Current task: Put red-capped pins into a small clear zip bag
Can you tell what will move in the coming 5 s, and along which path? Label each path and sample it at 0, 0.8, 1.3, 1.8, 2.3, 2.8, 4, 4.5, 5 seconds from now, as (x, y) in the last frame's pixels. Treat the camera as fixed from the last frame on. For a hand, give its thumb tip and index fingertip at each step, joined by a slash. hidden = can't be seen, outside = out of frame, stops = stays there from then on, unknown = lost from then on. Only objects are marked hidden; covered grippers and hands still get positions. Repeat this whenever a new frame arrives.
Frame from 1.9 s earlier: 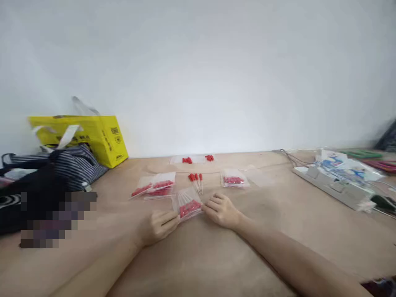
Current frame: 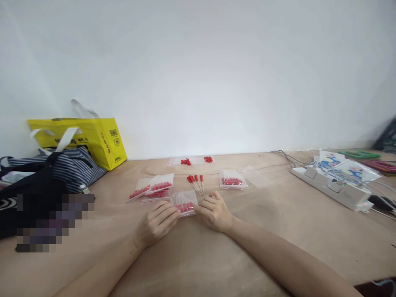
clear zip bag full of red-capped pins: (185, 204) (186, 202) (185, 204) (183, 208) (213, 175) (215, 178) stops
small clear zip bag: (256, 177) (256, 177) (256, 177) (256, 177) (256, 177) (258, 176) (194, 182) (166, 208) (175, 223)
left hand: (178, 216)/(184, 215) (176, 216)/(184, 213) (173, 218)/(181, 218) (174, 224)/(181, 223) (175, 224)/(182, 220) (176, 223)/(183, 224) (181, 206)/(186, 203) (178, 218)/(179, 193) (186, 240)/(195, 216)
right hand: (199, 208)/(195, 210) (189, 211)/(188, 212) (195, 211)/(195, 214) (198, 210)/(194, 211) (225, 181)/(221, 180) (239, 179)/(235, 176) (207, 194)/(206, 196) (205, 195)/(203, 195) unknown

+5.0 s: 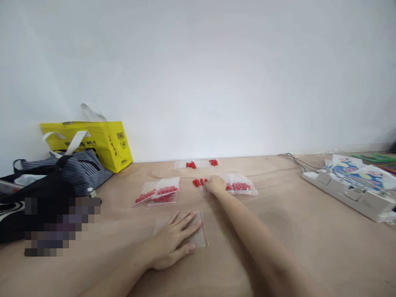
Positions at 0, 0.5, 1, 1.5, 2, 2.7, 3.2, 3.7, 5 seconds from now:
small clear zip bag: (183, 230) (189, 228) (199, 225) (199, 224) (198, 222) (202, 225) stops
red-capped pin: (213, 182) (217, 177) (232, 201) (234, 200) (214, 215) (205, 225) stops
red-capped pin: (204, 188) (204, 188) (204, 188) (204, 188) (204, 188) (204, 188) (204, 188) (206, 184) (235, 201)
left hand: (193, 248)/(202, 222) (195, 242)/(198, 217) (206, 238)/(207, 213) (206, 238)/(206, 214) (206, 235)/(206, 212) (195, 240)/(202, 221) (194, 240)/(201, 223) (194, 239)/(202, 224) (195, 236)/(200, 216)

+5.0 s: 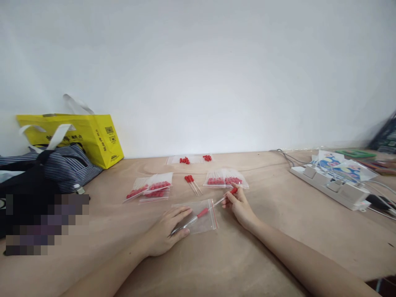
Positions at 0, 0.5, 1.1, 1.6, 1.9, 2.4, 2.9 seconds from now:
red-capped pin: (226, 196) (206, 214) (197, 220) stops
red-capped pin: (194, 184) (194, 184) (194, 184) (196, 180) (225, 180) (225, 194) (225, 194)
right hand: (226, 191)/(229, 183) (210, 213)/(213, 211) (210, 188)/(206, 188) (194, 181)/(194, 174) (223, 178)/(230, 166) (224, 191)/(231, 183) (226, 191)/(233, 185)

